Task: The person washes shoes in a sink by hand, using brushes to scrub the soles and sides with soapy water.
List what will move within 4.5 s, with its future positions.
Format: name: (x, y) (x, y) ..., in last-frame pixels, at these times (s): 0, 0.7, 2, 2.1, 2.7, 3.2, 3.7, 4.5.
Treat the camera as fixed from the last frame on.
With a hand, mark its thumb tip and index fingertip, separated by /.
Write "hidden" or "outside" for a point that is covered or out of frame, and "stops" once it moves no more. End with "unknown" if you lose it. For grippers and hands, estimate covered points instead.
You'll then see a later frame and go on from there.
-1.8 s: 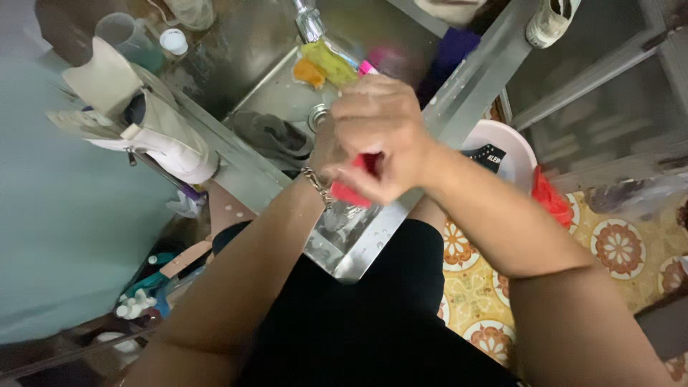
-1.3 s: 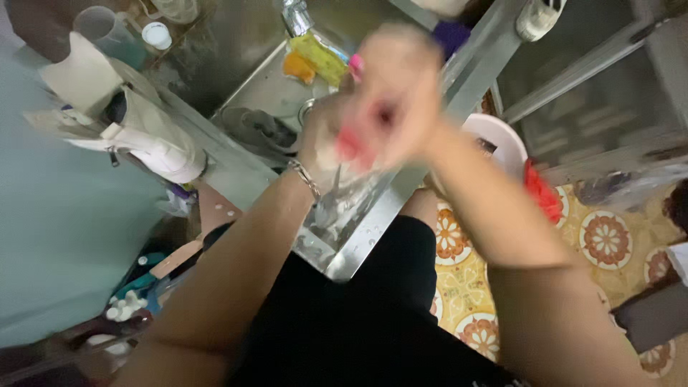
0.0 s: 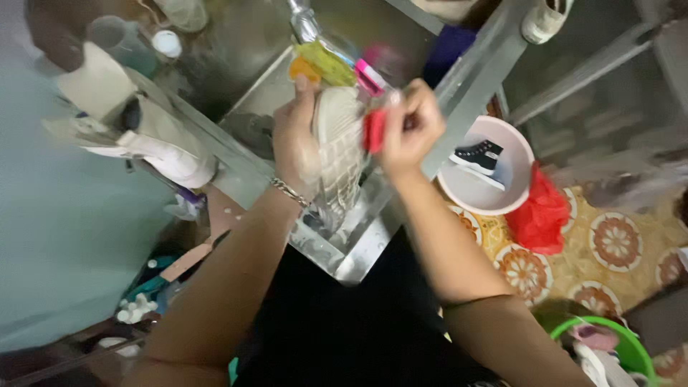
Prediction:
white and grey sneaker: (338, 153) (275, 182) (323, 215) (320, 188) (307, 199) (319, 225) (308, 241) (305, 225)
red scrub brush: (373, 129) (373, 104) (341, 191) (317, 226) (303, 246) (338, 189) (316, 231) (321, 253)
left hand: (308, 75)/(347, 100) (255, 198)/(257, 143) (333, 237)/(309, 201) (331, 240)/(314, 208) (321, 248)/(318, 224) (315, 255)/(309, 235) (318, 256)/(309, 237) (309, 251)/(306, 230)
right hand: (386, 108)/(391, 134) (384, 81)/(385, 106) (335, 172)/(339, 181) (313, 193)/(328, 202) (304, 198)/(319, 210) (329, 175)/(340, 190) (309, 206)/(323, 218) (318, 205)/(333, 219)

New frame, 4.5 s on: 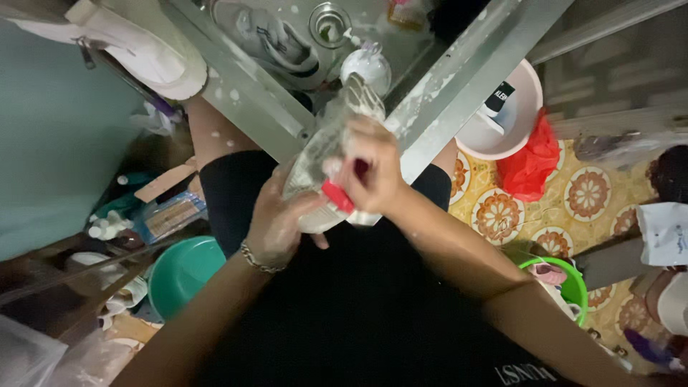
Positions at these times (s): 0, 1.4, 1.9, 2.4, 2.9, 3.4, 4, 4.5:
white and grey sneaker: (323, 161) (309, 149) (302, 149) (337, 164) (335, 161) (322, 176) (326, 176) (334, 163)
red scrub brush: (338, 195) (375, 60) (406, 50) (440, 40) (376, 82) (330, 150) (341, 145) (377, 121)
left hand: (329, 192)/(321, 166) (289, 187)/(290, 167) (274, 194)/(270, 170) (305, 194)/(290, 160) (319, 183)/(303, 169) (319, 185)/(295, 162) (318, 186)/(301, 160) (325, 180)/(307, 168)
right hand: (339, 139)/(353, 156) (390, 41)/(396, 48) (365, 94)/(369, 93) (436, 60)/(433, 29) (364, 71)/(379, 85) (321, 113)/(334, 119) (342, 104)/(348, 113) (364, 110)/(376, 125)

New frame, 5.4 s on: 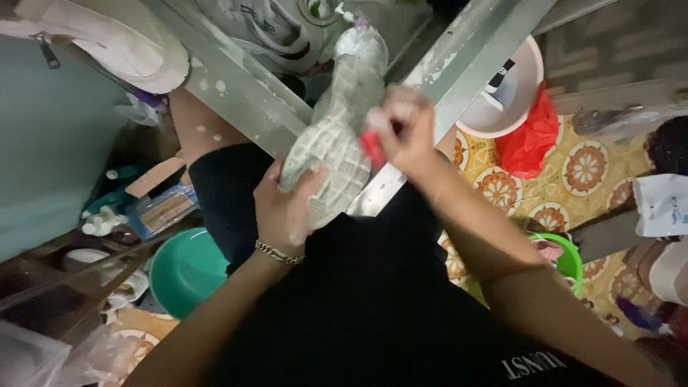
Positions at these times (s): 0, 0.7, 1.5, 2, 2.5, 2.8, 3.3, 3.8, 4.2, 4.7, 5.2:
white and grey sneaker: (335, 148) (340, 129) (317, 172) (317, 178) (315, 204) (314, 196) (323, 179) (356, 99) (393, 75) (416, 71) (402, 129)
red scrub brush: (373, 147) (344, 222) (347, 149) (376, 105) (325, 174) (328, 163) (339, 103) (448, 49) (472, 31) (478, 16) (425, 41)
left hand: (326, 168)/(305, 158) (324, 167)/(308, 161) (310, 183)/(297, 159) (292, 212)/(272, 183) (302, 214)/(292, 180) (303, 210)/(294, 175) (304, 208)/(290, 174) (320, 188)/(295, 144) (378, 137)/(335, 35) (452, 61)/outside outside
right hand: (360, 129)/(377, 150) (333, 177)/(352, 191) (361, 113)/(366, 130) (368, 96)/(375, 116) (319, 128)/(340, 144) (320, 119)/(338, 132) (340, 72)/(354, 90) (487, 3)/(434, 8) (413, 88)/(420, 8) (575, 14)/outside outside/(479, 10)

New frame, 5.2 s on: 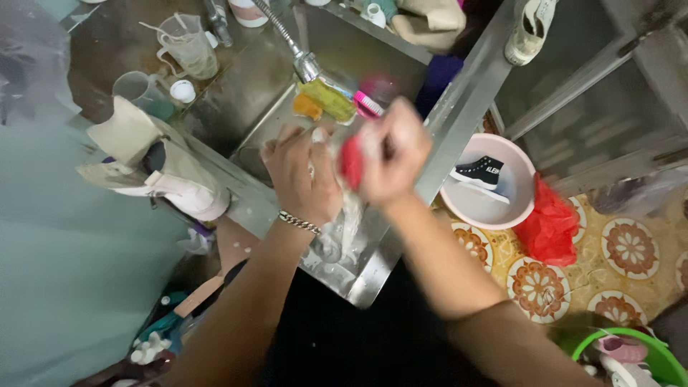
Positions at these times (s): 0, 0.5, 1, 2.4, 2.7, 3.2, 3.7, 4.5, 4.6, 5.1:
white and grey sneaker: (344, 210) (346, 190) (347, 198) (319, 182) (329, 189) (340, 237) (350, 200) (327, 187) (318, 178) (323, 186)
red scrub brush: (350, 161) (371, 133) (359, 157) (342, 164) (345, 156) (322, 208) (347, 153) (354, 159) (338, 187) (348, 171)
left hand: (324, 142)/(337, 134) (322, 142)/(328, 144) (334, 151)/(345, 158) (285, 147)/(278, 136) (296, 149)/(295, 144) (326, 148)/(321, 157) (336, 149)/(344, 157) (292, 135)/(291, 129) (298, 133)/(294, 129) (276, 137)/(293, 144)
right hand: (377, 122)/(379, 141) (382, 107)/(383, 133) (360, 130)/(370, 147) (357, 138)/(358, 159) (355, 130)/(362, 151) (339, 143)/(343, 163) (341, 115)/(364, 131) (368, 140)/(367, 156) (359, 149)/(357, 166) (360, 149)/(361, 164)

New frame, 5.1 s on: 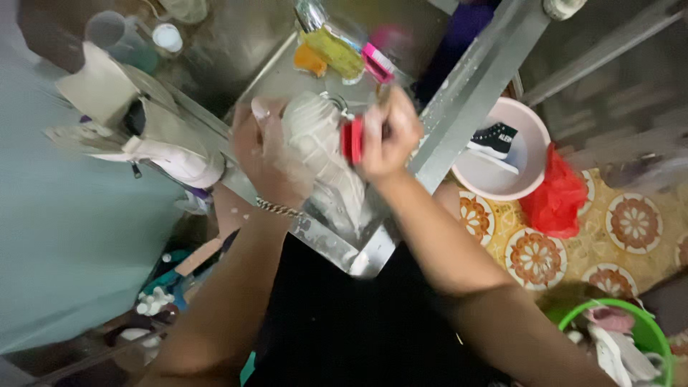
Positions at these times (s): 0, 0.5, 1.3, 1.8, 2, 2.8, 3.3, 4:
white and grey sneaker: (323, 159) (310, 149) (298, 154) (304, 187) (317, 186) (338, 180) (342, 187) (336, 201)
red scrub brush: (351, 142) (336, 177) (350, 128) (351, 135) (354, 142) (376, 194) (376, 194) (360, 228)
left hand: (267, 98)/(288, 107) (270, 108)/(289, 133) (287, 138)/(259, 119) (299, 244)/(286, 211) (326, 256)/(311, 226) (379, 239)/(347, 199) (379, 240)/(352, 206) (356, 242)/(341, 224)
right hand: (367, 117)/(367, 133) (352, 136)/(354, 153) (364, 102)/(375, 123) (345, 139)/(349, 133) (343, 146)/(344, 139) (368, 173)/(381, 185) (367, 177)/(381, 190) (348, 187)/(365, 199)

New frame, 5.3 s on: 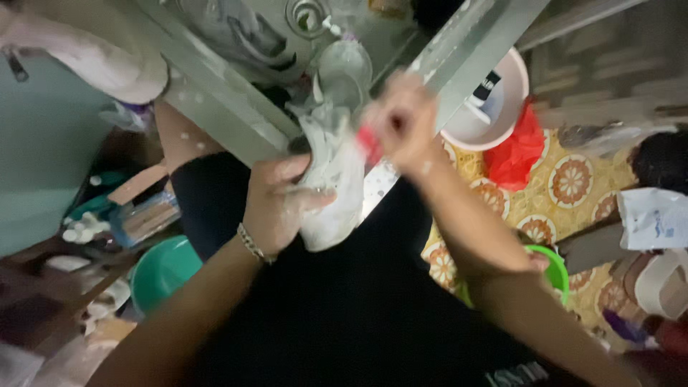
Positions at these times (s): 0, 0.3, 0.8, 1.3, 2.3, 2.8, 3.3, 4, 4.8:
white and grey sneaker: (331, 167) (333, 160) (339, 162) (331, 170) (324, 161) (317, 167) (290, 138) (292, 112) (292, 108)
red scrub brush: (368, 144) (353, 174) (378, 133) (380, 129) (353, 219) (354, 147) outside (296, 2) (296, 2)
left hand: (333, 190)/(327, 165) (338, 193)/(331, 162) (337, 198)/(330, 157) (319, 202)/(314, 157) (320, 199)/(323, 146) (307, 195)/(293, 143) (254, 178)/(251, 137) (246, 164)/(287, 144) (302, 184)/(290, 129)
right hand: (368, 115)/(386, 132) (360, 122)/(377, 142) (370, 117)/(383, 133) (375, 113)/(382, 124) (331, 181)/(352, 187) (356, 117)/(374, 134) outside (364, 26)/(385, 21) (365, 70)/(347, 55)

